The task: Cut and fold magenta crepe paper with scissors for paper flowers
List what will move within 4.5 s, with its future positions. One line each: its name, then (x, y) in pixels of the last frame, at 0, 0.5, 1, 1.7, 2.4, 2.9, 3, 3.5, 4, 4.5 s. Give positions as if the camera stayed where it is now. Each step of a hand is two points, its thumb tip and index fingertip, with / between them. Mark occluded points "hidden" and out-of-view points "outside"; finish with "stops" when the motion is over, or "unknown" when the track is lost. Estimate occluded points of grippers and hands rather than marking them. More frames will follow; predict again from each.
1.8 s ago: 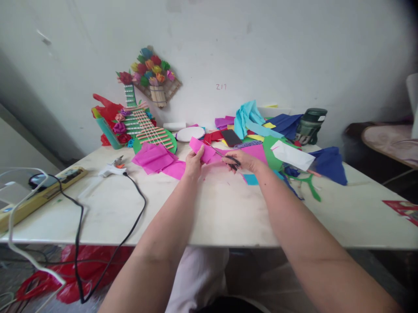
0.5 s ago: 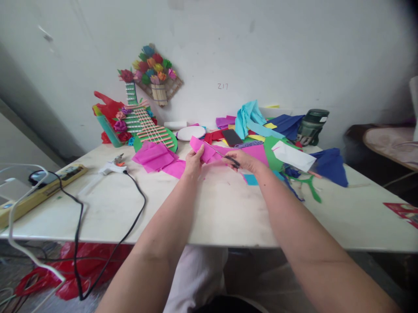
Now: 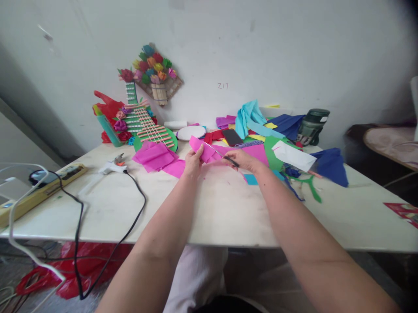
black-handled scissors: (227, 158) (227, 158) (226, 158) (225, 158) (225, 158) (225, 156) (225, 156) (229, 162) (228, 165) (240, 167)
long magenta crepe paper strip: (217, 154) (217, 154) (218, 154) (219, 154) (218, 154) (219, 155) (219, 155) (220, 153) (224, 150) (226, 153)
right hand: (223, 161)/(227, 164) (221, 160)/(225, 163) (220, 161)/(224, 160) (219, 160)/(223, 160) (218, 161)/(222, 159) (220, 159)/(228, 161) (220, 159)/(227, 161) (228, 165)/(228, 169) (223, 168)/(229, 166) (229, 170)/(239, 170)

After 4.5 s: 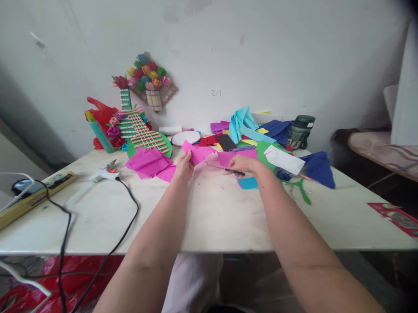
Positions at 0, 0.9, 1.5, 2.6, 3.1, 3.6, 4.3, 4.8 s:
black-handled scissors: (234, 172) (241, 169) (246, 167) stops
long magenta crepe paper strip: (220, 158) (221, 160) (214, 160) (214, 159) (220, 161) (224, 162) (211, 163) (217, 162)
left hand: (192, 149)/(192, 150) (197, 151)/(194, 159) (202, 154)/(203, 157) (191, 148)/(206, 153) unknown
right hand: (223, 175)/(233, 174) (239, 164)/(243, 161) (217, 154)/(217, 156) (206, 169)/(202, 157) (201, 175)/(197, 162) (200, 175)/(202, 163) unknown

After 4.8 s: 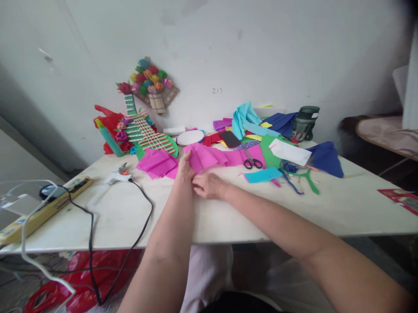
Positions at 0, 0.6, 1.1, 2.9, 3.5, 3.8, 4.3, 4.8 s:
long magenta crepe paper strip: (222, 158) (220, 154) (218, 159) (231, 157) (239, 158) stops
magenta crepe paper square: (172, 173) (172, 173) (172, 173) (201, 174) (208, 160) (211, 160) stops
left hand: (192, 151)/(196, 147) (190, 150)/(194, 147) (190, 150)/(193, 149) (193, 152)/(199, 152) (198, 153)/(203, 150) (200, 153)/(205, 151) (206, 155)/(207, 153) (208, 157)/(208, 154)
right hand: (195, 187)/(194, 186) (210, 168)/(214, 166) (223, 163)/(226, 160) (208, 162)/(211, 167) (220, 153)/(222, 159) stops

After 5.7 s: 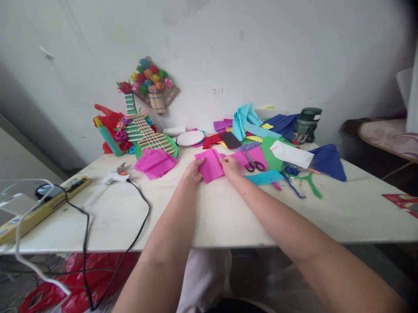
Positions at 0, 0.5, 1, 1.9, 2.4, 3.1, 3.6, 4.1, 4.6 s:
long magenta crepe paper strip: (239, 158) (232, 159) (231, 162) (231, 161) (237, 160) stops
magenta crepe paper square: (211, 165) (203, 167) (201, 167) (203, 162) (208, 167) stops
left hand: (207, 159)/(205, 156) (197, 160)/(198, 156) (200, 159)/(202, 155) (202, 159)/(205, 155) (206, 159)/(208, 152) (207, 161)/(209, 157) (207, 161)/(208, 157) (204, 161)/(207, 156) (203, 161)/(206, 155)
right hand: (220, 158)/(220, 163) (219, 163)/(219, 163) (204, 166)/(198, 162) (199, 174)/(199, 161) (210, 155)/(209, 147) (219, 154)/(217, 148) (219, 154)/(218, 155) (216, 155)/(219, 158) (212, 159)/(215, 163)

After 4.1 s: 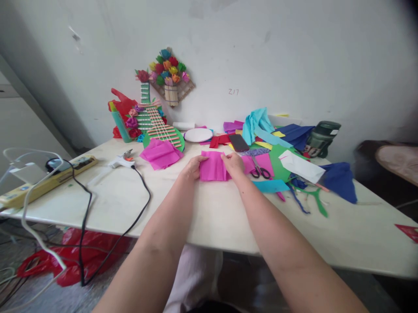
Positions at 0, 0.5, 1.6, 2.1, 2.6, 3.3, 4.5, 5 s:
long magenta crepe paper strip: (246, 163) (243, 163) (240, 165) (240, 165) (241, 165) (241, 165) (231, 166) (231, 166)
magenta crepe paper square: (213, 166) (212, 166) (209, 167) (208, 166) (208, 166) (205, 168) (199, 169) (199, 169)
left hand: (209, 159)/(213, 155) (209, 159)/(212, 154) (207, 160)/(209, 156) (204, 162)/(205, 156) (204, 162)/(203, 156) (199, 163)/(197, 157) (200, 162)/(202, 157) unknown

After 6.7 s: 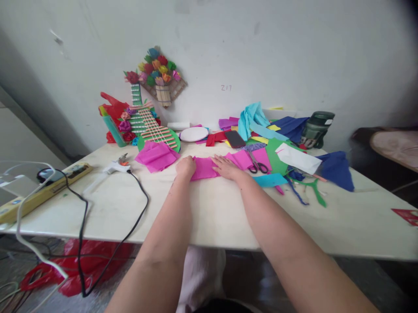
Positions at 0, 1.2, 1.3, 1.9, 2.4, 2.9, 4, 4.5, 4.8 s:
right hand: (212, 167)/(211, 157) (194, 166)/(195, 161) (196, 168)/(197, 162) (210, 170)/(205, 163) (215, 172)/(205, 164) (216, 175)/(206, 164) (214, 174)/(209, 172) stops

